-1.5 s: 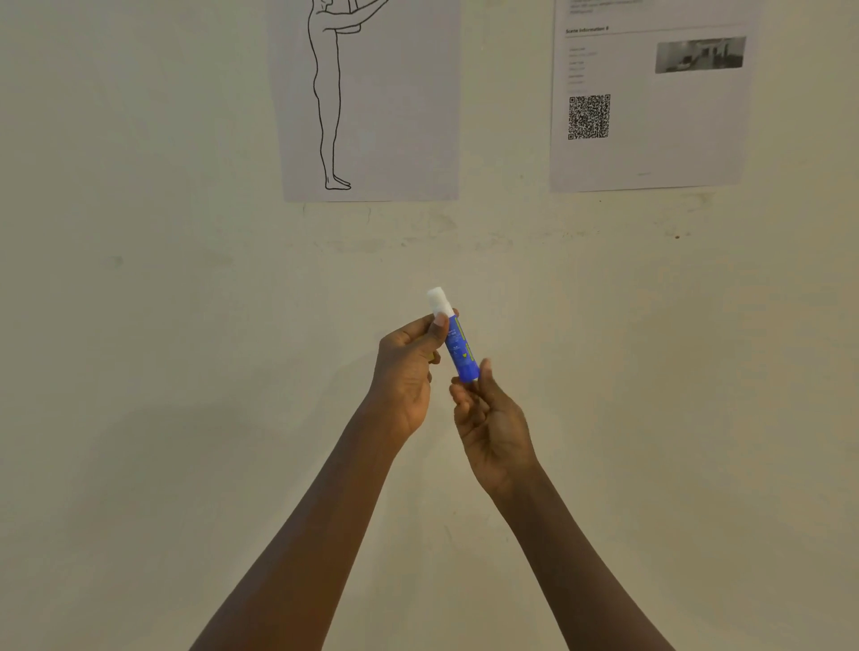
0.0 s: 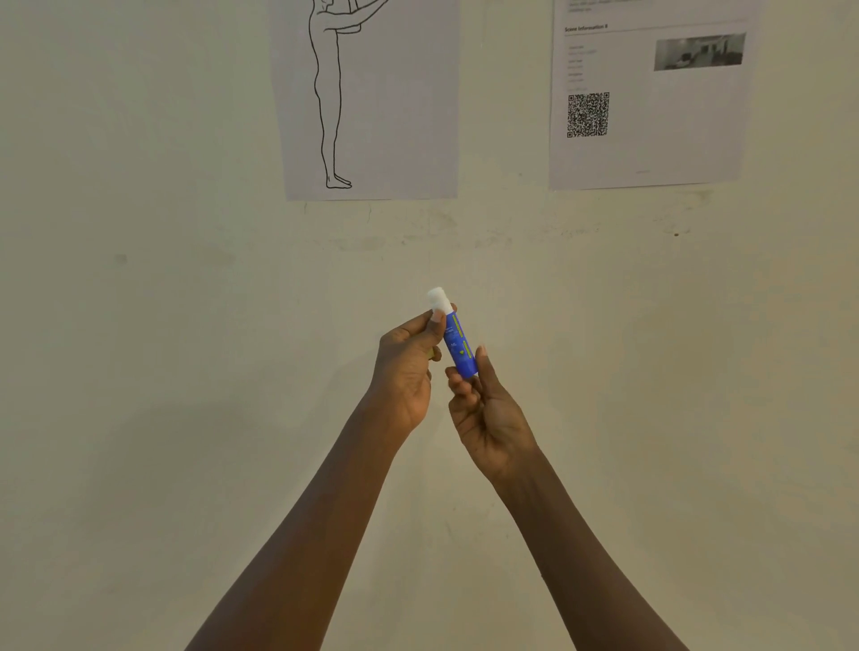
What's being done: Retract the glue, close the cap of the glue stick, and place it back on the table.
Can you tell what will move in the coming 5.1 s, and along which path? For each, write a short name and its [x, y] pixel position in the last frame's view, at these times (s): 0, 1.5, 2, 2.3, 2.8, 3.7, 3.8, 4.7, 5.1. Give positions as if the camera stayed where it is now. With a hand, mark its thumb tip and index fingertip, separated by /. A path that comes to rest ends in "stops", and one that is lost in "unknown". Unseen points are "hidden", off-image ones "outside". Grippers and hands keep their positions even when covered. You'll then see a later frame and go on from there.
blue glue stick: [455, 338] [452, 337] [451, 337] [455, 343] [469, 339] [451, 354] [447, 353] [443, 344] [431, 373]
yellow glue stick cap: hidden hidden hidden hidden [418, 328] [413, 327] [420, 335] [431, 304] [419, 332]
left hand: [444, 311]/[458, 309] [437, 311]/[449, 306] [436, 310]/[446, 306] [437, 313]/[445, 312] [413, 320]/[413, 304] [409, 318]/[415, 299] [412, 317]/[419, 299] [447, 299]/[439, 266] [434, 330]/[420, 298]
right hand: [481, 348]/[446, 362] [465, 354]/[458, 352] [458, 359]/[458, 353] [451, 372]/[471, 358] [466, 369]/[484, 358] [459, 379]/[470, 362] [457, 378]/[467, 361] [448, 370]/[447, 370] [429, 394]/[430, 386]

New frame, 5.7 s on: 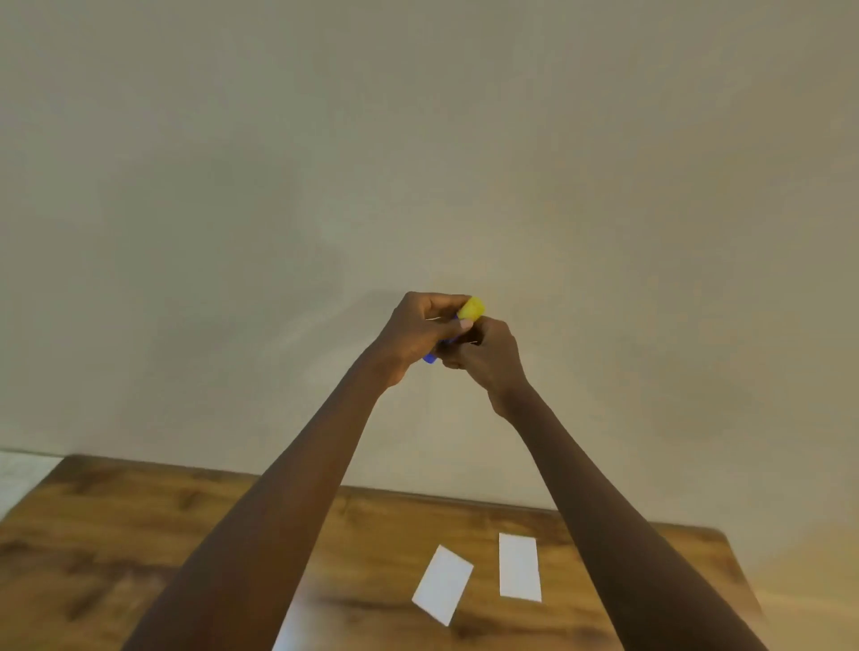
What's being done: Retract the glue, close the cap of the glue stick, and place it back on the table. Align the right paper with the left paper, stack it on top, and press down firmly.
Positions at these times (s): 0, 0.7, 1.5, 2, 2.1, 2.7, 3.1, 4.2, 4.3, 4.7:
blue glue stick: [446, 342] [403, 528] [385, 526] stops
yellow glue stick cap: [471, 310] [405, 518] [384, 514] stops
small white paper: [519, 566] [519, 566] [519, 566] [519, 566] [519, 564] [520, 565] [518, 561] [468, 565] stops
left hand: [466, 327]/[469, 308] [387, 547]/[381, 528] [392, 562]/[386, 546] [421, 575]/[410, 556] [429, 577]/[414, 558] [437, 585]/[419, 556] [444, 582]/[421, 560] [434, 566]/[437, 563] [435, 566]/[437, 562] [446, 572]/[437, 559]
right hand: [439, 358]/[443, 350] [403, 533]/[403, 532] [385, 531]/[388, 520] [506, 552]/[527, 551] [519, 561]/[547, 571] [519, 559]/[538, 566] [522, 556]/[531, 557] [475, 560]/[482, 560] [473, 561]/[480, 561] [469, 562]/[475, 564]

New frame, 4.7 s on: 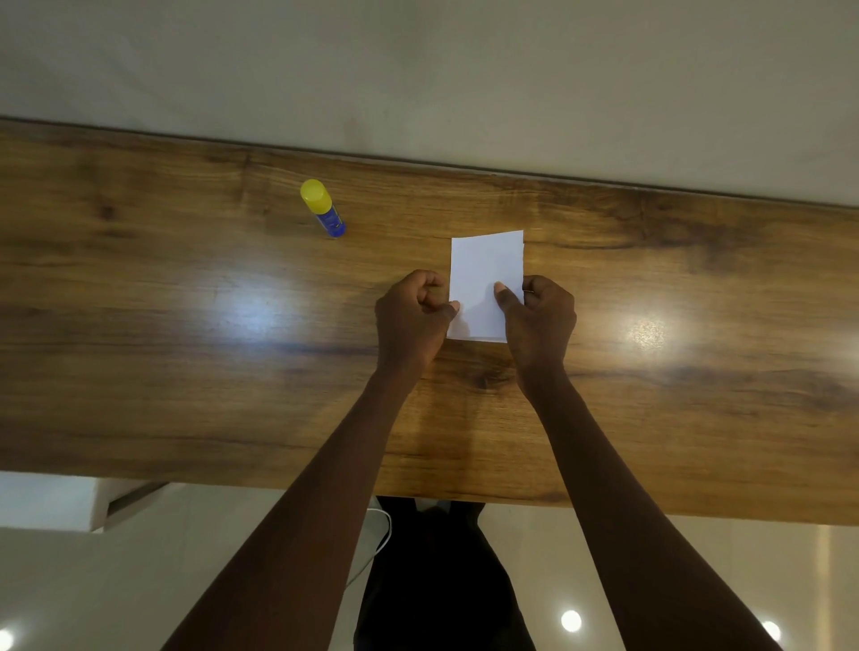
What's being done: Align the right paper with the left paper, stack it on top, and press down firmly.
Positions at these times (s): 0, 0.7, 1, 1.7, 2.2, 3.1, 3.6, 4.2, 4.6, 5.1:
left hand: [456, 298]/[438, 274] [455, 313]/[450, 256] [459, 317]/[451, 258] [459, 316]/[452, 257] [458, 315]/[449, 257] [459, 315]/[453, 258] [463, 317]/[449, 269] [465, 309]/[451, 259] stops
right hand: [500, 280]/[507, 280] [500, 283]/[509, 285] [499, 283]/[514, 283] [494, 285]/[544, 281] [496, 291]/[541, 265] [504, 308]/[525, 280] [500, 327]/[515, 269] [466, 321]/[466, 269] [486, 307]/[495, 261] [513, 326]/[535, 282]

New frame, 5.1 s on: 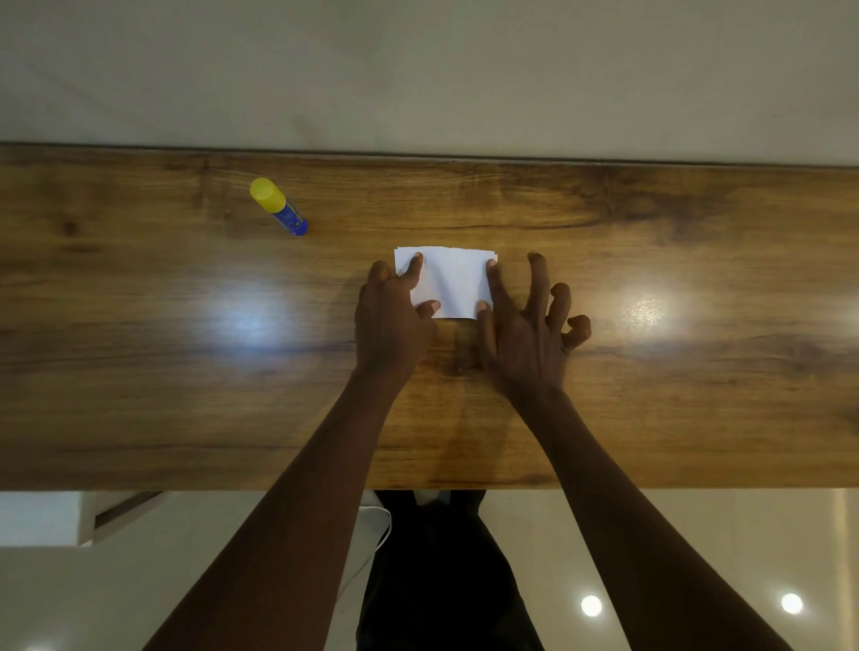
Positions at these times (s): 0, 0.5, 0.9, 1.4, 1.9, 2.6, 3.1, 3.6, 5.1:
small white paper: [447, 282] [456, 292] [449, 290] [449, 289] [465, 293] [470, 296] [465, 296] [466, 306] [424, 301]
left hand: [432, 296]/[409, 247] [436, 305]/[415, 277] [450, 312]/[434, 277] [457, 308]/[427, 279] [443, 303]/[421, 246] [441, 305]/[415, 249] [433, 309]/[410, 249] [449, 315]/[409, 242] [288, 307]/[266, 279]
right hand: [479, 312]/[499, 266] [462, 311]/[476, 253] [432, 303]/[419, 247] [464, 289]/[479, 240] [479, 292]/[440, 248] [503, 319]/[522, 274] [482, 309]/[506, 268] [467, 316]/[510, 285] [423, 308]/[457, 288]

